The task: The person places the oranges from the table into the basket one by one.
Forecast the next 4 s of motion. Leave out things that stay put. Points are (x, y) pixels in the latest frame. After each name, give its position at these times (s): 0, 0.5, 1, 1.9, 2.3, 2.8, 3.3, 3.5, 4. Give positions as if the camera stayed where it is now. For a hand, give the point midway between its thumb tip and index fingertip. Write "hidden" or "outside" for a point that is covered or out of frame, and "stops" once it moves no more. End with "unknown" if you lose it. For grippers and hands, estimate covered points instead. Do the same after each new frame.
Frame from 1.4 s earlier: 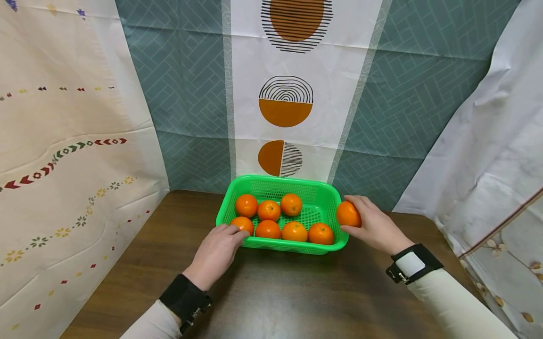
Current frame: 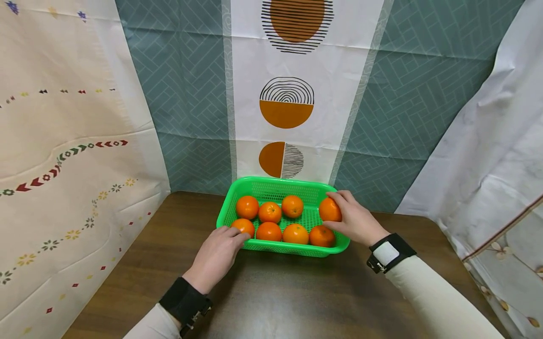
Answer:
orange: (331, 211) (326, 208) (323, 206) (319, 202) (318, 203) (317, 205) (316, 207) (316, 210) (315, 213)
right hand: (322, 209) (318, 206) (315, 204) (311, 201) (310, 201) (309, 204) (309, 206) (309, 208) (308, 211)

